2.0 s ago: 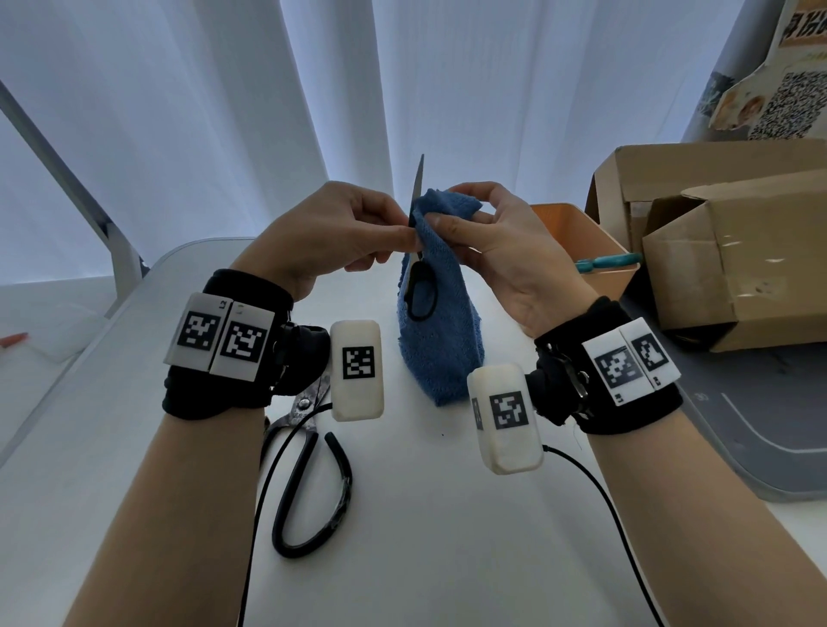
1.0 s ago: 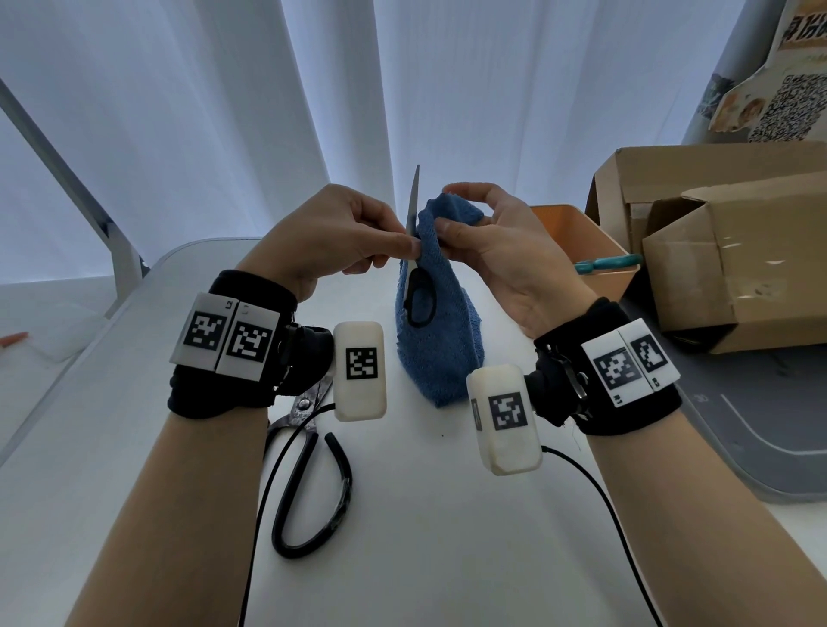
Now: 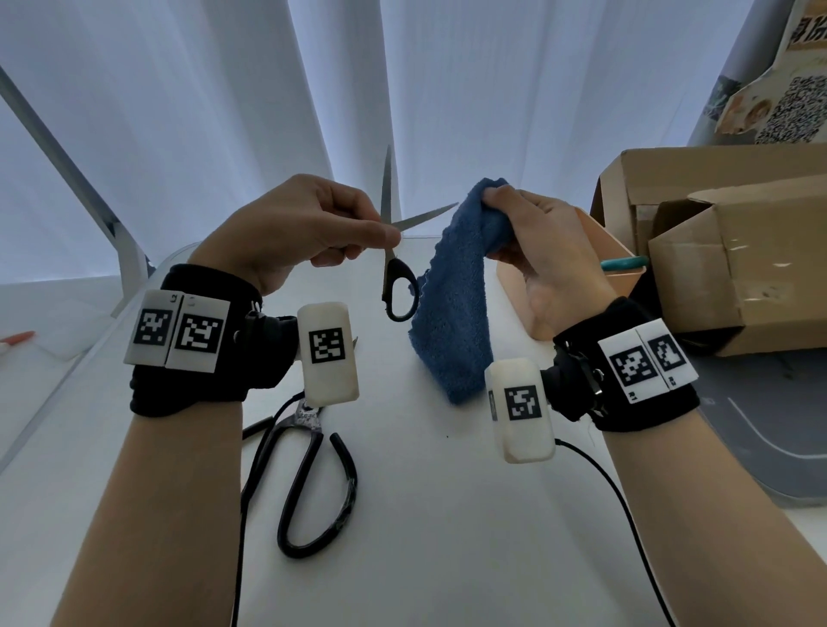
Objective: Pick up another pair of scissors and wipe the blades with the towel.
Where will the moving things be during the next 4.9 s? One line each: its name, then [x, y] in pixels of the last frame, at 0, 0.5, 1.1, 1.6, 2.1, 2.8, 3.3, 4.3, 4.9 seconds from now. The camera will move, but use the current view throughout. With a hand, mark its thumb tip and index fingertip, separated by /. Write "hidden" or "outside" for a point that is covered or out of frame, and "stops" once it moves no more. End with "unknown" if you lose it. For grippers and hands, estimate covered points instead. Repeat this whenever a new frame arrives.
small black-handled scissors: [389, 234] [392, 257] [395, 262] [398, 262] [403, 260] [386, 254] [390, 254] [372, 245] [396, 267]
blue towel: [457, 297] [446, 309] [450, 331] [452, 331] [453, 331] [453, 329] [453, 327] [455, 311] [440, 332]
left hand: [397, 242]/[377, 246] [405, 263]/[385, 268] [411, 263]/[393, 267] [412, 262]/[394, 267] [416, 260]/[394, 271] [400, 255]/[376, 264] [404, 256]/[380, 264] [384, 250]/[372, 255] [397, 273]/[390, 278]
right hand: [483, 196]/[474, 206] [444, 211]/[430, 228] [414, 264]/[407, 263] [419, 266]/[414, 264] [409, 263]/[413, 264] [424, 256]/[425, 255] [431, 256]/[430, 252] [456, 210]/[455, 205] [431, 240]/[415, 256]

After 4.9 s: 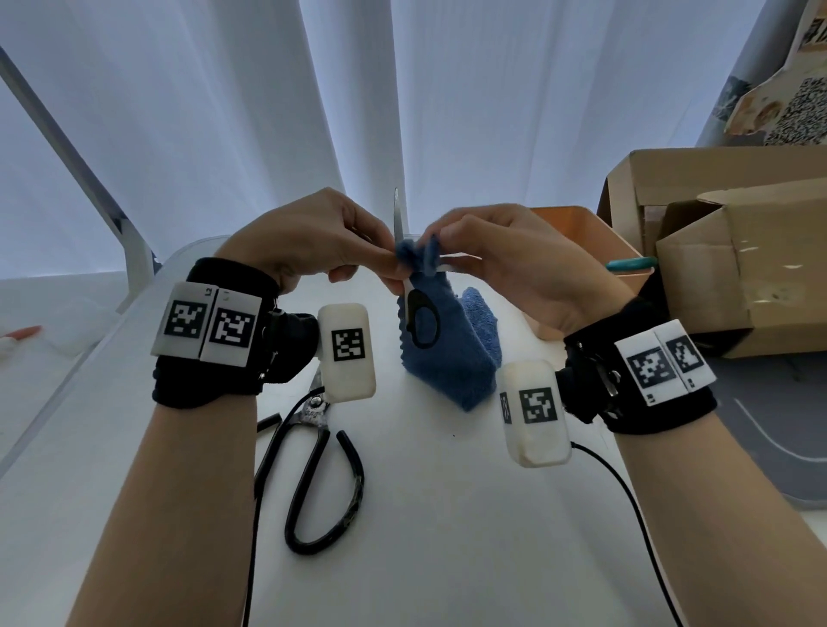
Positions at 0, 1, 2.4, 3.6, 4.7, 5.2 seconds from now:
small black-handled scissors: [404, 265] [396, 275] [388, 277] [396, 274] [404, 274] [403, 277]
blue towel: [448, 331] [453, 317] [461, 292] [442, 319] [447, 321] [448, 323]
left hand: [405, 271]/[398, 276] [407, 279]/[395, 288] [400, 280]/[387, 288] [400, 284]/[383, 278] stops
right hand: [440, 239]/[425, 254] [455, 230]/[463, 206] [482, 230]/[482, 221] [408, 286]/[411, 266] [415, 284]/[422, 258] [421, 289]/[410, 259]

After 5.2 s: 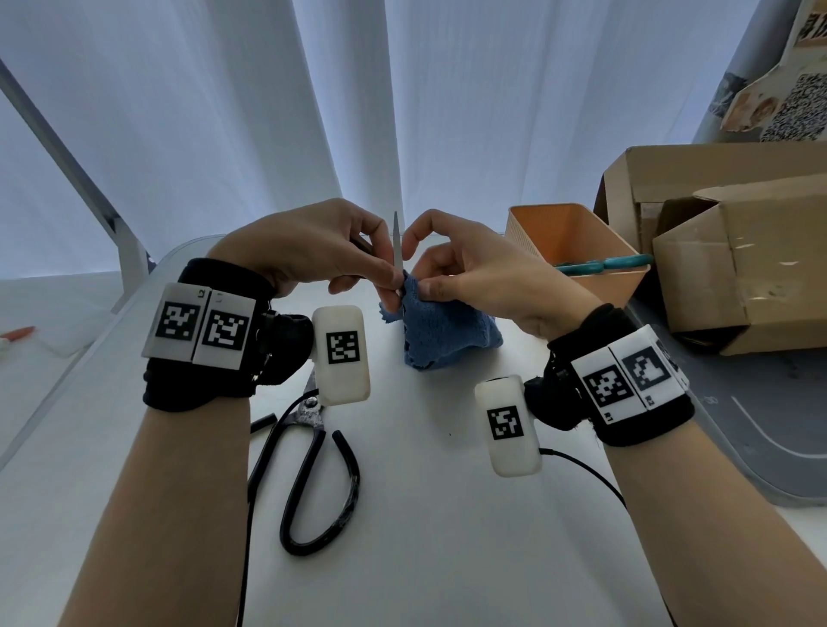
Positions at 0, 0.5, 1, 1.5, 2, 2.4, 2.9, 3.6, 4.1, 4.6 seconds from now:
blue towel: [443, 322] [444, 320] [444, 320] [448, 323] [449, 324] [453, 325] [455, 323] [448, 306] [451, 314] [460, 308]
left hand: [399, 285]/[382, 277] [396, 279]/[379, 273] [394, 279]/[378, 274] [391, 281]/[375, 274] [386, 280]/[368, 277] [382, 280]/[365, 276] [381, 278]/[362, 273] [386, 278]/[370, 272] [393, 281]/[377, 275] [394, 250]/[381, 249]
right hand: [416, 287]/[405, 258] [414, 286]/[416, 258] [411, 284]/[416, 265] [424, 291]/[415, 265] [426, 289]/[425, 269] [428, 289]/[433, 276] [433, 285]/[434, 276] [411, 266]/[411, 249] [408, 288]/[409, 267] [431, 272]/[432, 255]

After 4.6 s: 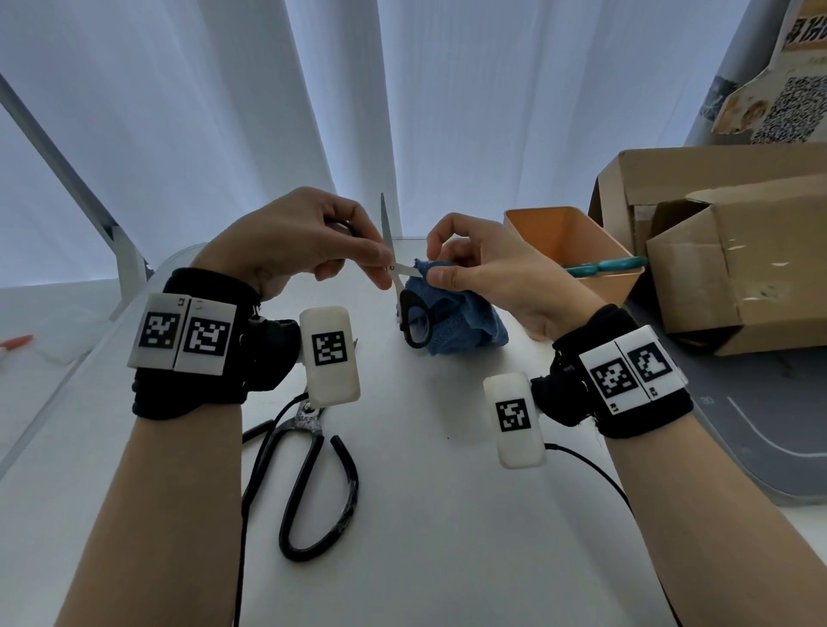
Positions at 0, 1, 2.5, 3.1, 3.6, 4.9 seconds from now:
small black-handled scissors: [392, 265] [335, 194] [395, 233] [417, 238] stops
blue towel: [456, 312] [447, 299] [425, 278] [435, 284] stops
left hand: [390, 255]/[377, 255] [351, 200]/[349, 200] [404, 251]/[396, 253] [420, 258]/[410, 254] [423, 259]/[415, 255] [425, 263]/[415, 260]
right hand: [427, 276]/[428, 260] [448, 241]/[438, 224] [439, 243]/[437, 214] [432, 228]/[462, 219] stops

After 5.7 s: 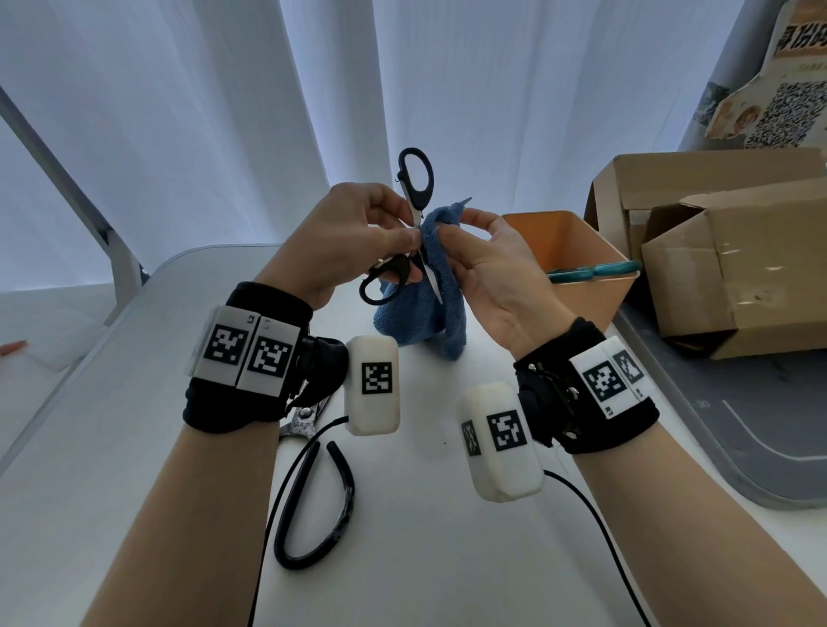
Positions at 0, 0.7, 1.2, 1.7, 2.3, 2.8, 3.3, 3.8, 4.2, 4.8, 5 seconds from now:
small black-handled scissors: [419, 238] [419, 239] [417, 240] [418, 245] [418, 245] [417, 249] [413, 246] [416, 244] [412, 243] [391, 264] [398, 271]
blue towel: [430, 290] [429, 292] [428, 291] [428, 296] [428, 295] [431, 301] [428, 302] [429, 296] [428, 296] [443, 291] [439, 306]
left hand: [418, 237]/[413, 227] [419, 238]/[412, 228] [418, 241]/[411, 230] [419, 244]/[411, 233] [419, 247]/[411, 236] [418, 251]/[411, 240] [413, 248]/[405, 236] [414, 247]/[407, 236] [412, 246]/[405, 234] [389, 262]/[395, 251] [395, 265]/[399, 257]
right hand: [438, 225]/[451, 209] [439, 226]/[449, 209] [438, 224]/[451, 208] [434, 233]/[448, 210] [434, 236]/[445, 215] [438, 242]/[446, 225] [436, 244]/[441, 226] [437, 238]/[447, 215] [439, 235]/[446, 215] [452, 244]/[459, 215] [428, 269]/[433, 236]

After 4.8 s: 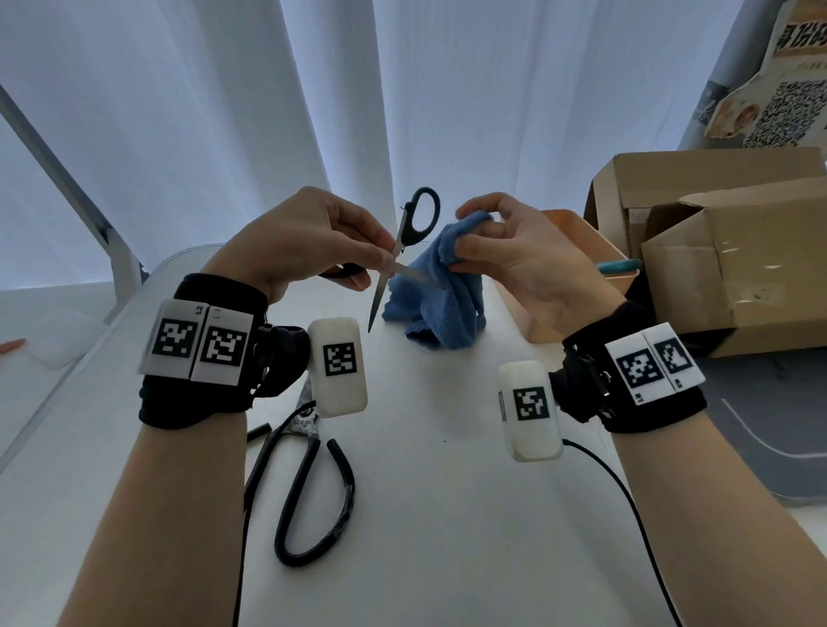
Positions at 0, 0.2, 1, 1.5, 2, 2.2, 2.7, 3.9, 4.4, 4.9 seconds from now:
small black-handled scissors: [392, 262] [398, 269] [406, 274] [406, 276] [402, 273] [398, 273] [395, 275] [388, 273] [385, 269] [406, 275]
blue towel: [443, 290] [439, 304] [438, 316] stops
left hand: [390, 260]/[395, 250] [395, 263]/[399, 255] [402, 268]/[404, 262] [402, 270]/[404, 264] [399, 268]/[401, 262] [395, 268]/[396, 261] [396, 268]/[394, 262] [386, 264]/[388, 259] [382, 262]/[382, 255] [401, 271]/[402, 266]
right hand: [452, 243]/[459, 214] [428, 268]/[433, 234] [414, 286]/[414, 247] [412, 286]/[412, 249] [419, 290]/[412, 251] [417, 290]/[413, 262] [424, 298]/[415, 261] [427, 297]/[417, 266] [436, 280]/[432, 249] [424, 293]/[420, 253]

